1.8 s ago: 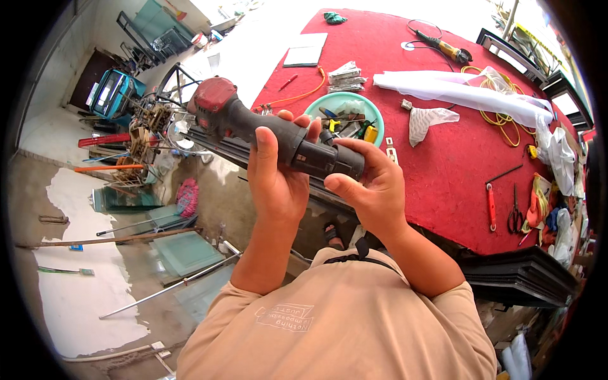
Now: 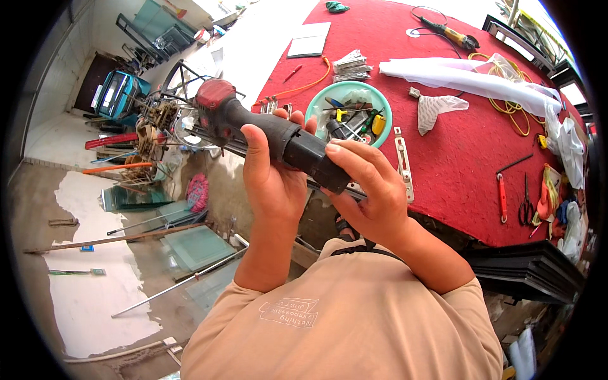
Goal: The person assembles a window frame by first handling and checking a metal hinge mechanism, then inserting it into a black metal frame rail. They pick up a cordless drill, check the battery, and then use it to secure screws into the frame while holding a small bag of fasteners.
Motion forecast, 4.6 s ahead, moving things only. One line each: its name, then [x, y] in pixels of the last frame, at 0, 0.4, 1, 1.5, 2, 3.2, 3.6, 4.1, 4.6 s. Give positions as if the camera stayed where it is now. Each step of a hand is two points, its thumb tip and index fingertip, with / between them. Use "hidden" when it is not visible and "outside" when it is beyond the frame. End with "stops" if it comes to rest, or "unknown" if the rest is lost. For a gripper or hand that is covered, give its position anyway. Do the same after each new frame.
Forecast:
red and black cordless drill: [245, 122] [254, 124] [283, 123] [387, 201] [482, 205] [476, 217] [477, 219] [474, 217] [472, 216]
left hand: [237, 132]/[270, 113] [260, 138]/[296, 123] [302, 152]/[314, 136] [369, 254]/[376, 210] [358, 199]/[357, 162] [325, 193]/[331, 178] stops
right hand: [334, 183]/[331, 146] [324, 193]/[321, 144] [325, 221]/[324, 135] [355, 251]/[350, 198] [463, 224]/[464, 212] [458, 237]/[456, 217] [458, 235]/[456, 219] [456, 234]/[453, 216] [453, 231]/[450, 215]

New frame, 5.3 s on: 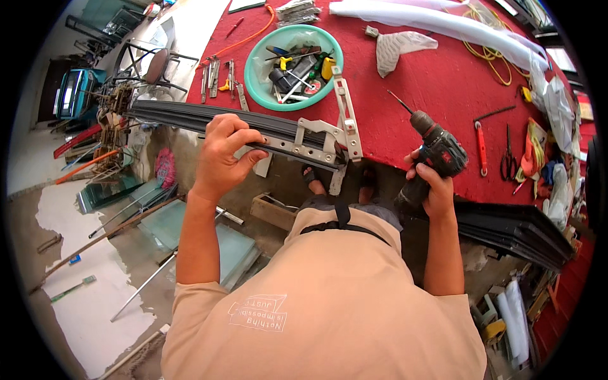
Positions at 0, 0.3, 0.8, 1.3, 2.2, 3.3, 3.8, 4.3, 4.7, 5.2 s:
red and black cordless drill: [438, 155] [426, 137] [429, 134] [442, 130] stops
small plastic bag of screws: [399, 47] [399, 47] [399, 47] [399, 47] [400, 53] [397, 107] stops
left hand: [267, 156]/[259, 140] [269, 158]/[262, 142] [271, 160]/[261, 144] [268, 159]/[257, 142] [275, 160]/[265, 144] [247, 119]/[249, 105] outside unknown
right hand: [419, 167]/[415, 153] [412, 144]/[411, 140] [420, 138]/[416, 136] [440, 140]/[443, 145] [407, 59]/[417, 62] [387, 148]/[398, 124] [406, 174]/[418, 154] [420, 196]/[433, 181] [416, 193]/[429, 179] [425, 192]/[440, 178]

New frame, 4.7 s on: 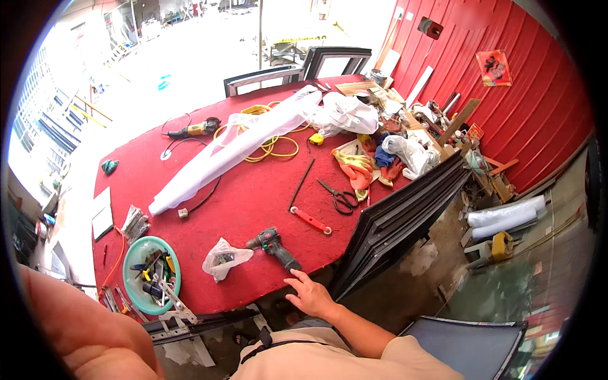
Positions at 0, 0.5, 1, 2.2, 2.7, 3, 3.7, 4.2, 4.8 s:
left hand: [243, 300]/[228, 282] [222, 264]/[197, 208] [123, 275]/[119, 264] [132, 303]/[130, 300] [134, 302]/[130, 299] [134, 298]/[130, 295] [133, 291]/[129, 287] [135, 293]/[130, 289] [146, 297]/[143, 297]
right hand: [289, 297]/[288, 281] [297, 290]/[298, 271] [298, 267]/[303, 259] [294, 260]/[298, 260] [291, 257]/[296, 256] [290, 253]/[294, 253] [287, 249]/[292, 249] [288, 250]/[291, 250] [295, 245]/[303, 249]

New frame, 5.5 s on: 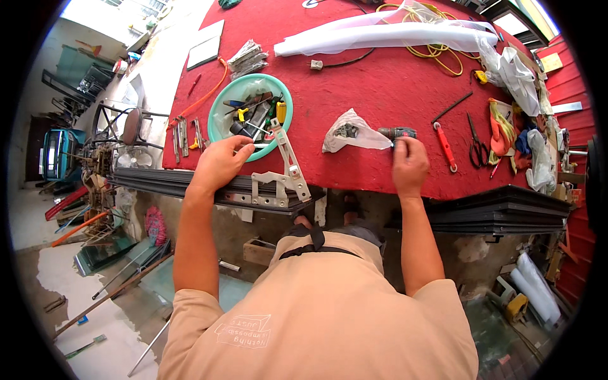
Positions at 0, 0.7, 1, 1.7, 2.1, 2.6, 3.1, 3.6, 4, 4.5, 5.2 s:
small plastic bag of screws: [351, 133] [348, 136] [353, 139] [365, 142] [357, 140] [352, 139] stops
left hand: [251, 147]/[248, 144] [253, 148]/[250, 145] [253, 148]/[249, 144] [230, 172]/[224, 152] [359, 240]/[372, 210] [367, 152]/[328, 137] [338, 155]/[336, 144] [342, 153]/[341, 141] [331, 141]/[345, 144] [324, 141]/[336, 138] [340, 142]/[335, 144]
right hand: [400, 144]/[401, 142] [346, 142]/[344, 140] [341, 146]/[344, 142] [400, 165]/[411, 148] [385, 132]/[377, 120] [361, 129]/[354, 125] [373, 137]/[365, 134] [365, 122]/[355, 119] [361, 123]/[357, 128] [353, 143]/[351, 136] [361, 154]/[357, 153]

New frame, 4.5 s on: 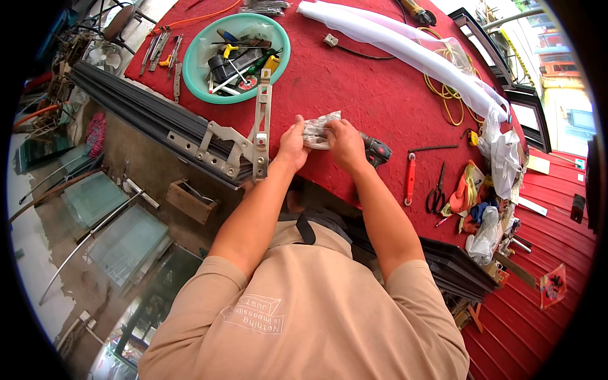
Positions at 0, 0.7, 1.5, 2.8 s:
left hand: [298, 116]/[310, 118] [312, 125]/[306, 124] [314, 146]/[314, 142] [312, 150]/[312, 141]
right hand: [326, 132]/[327, 124] [328, 146]/[325, 143] [335, 149]/[334, 150] [328, 144]/[330, 145]

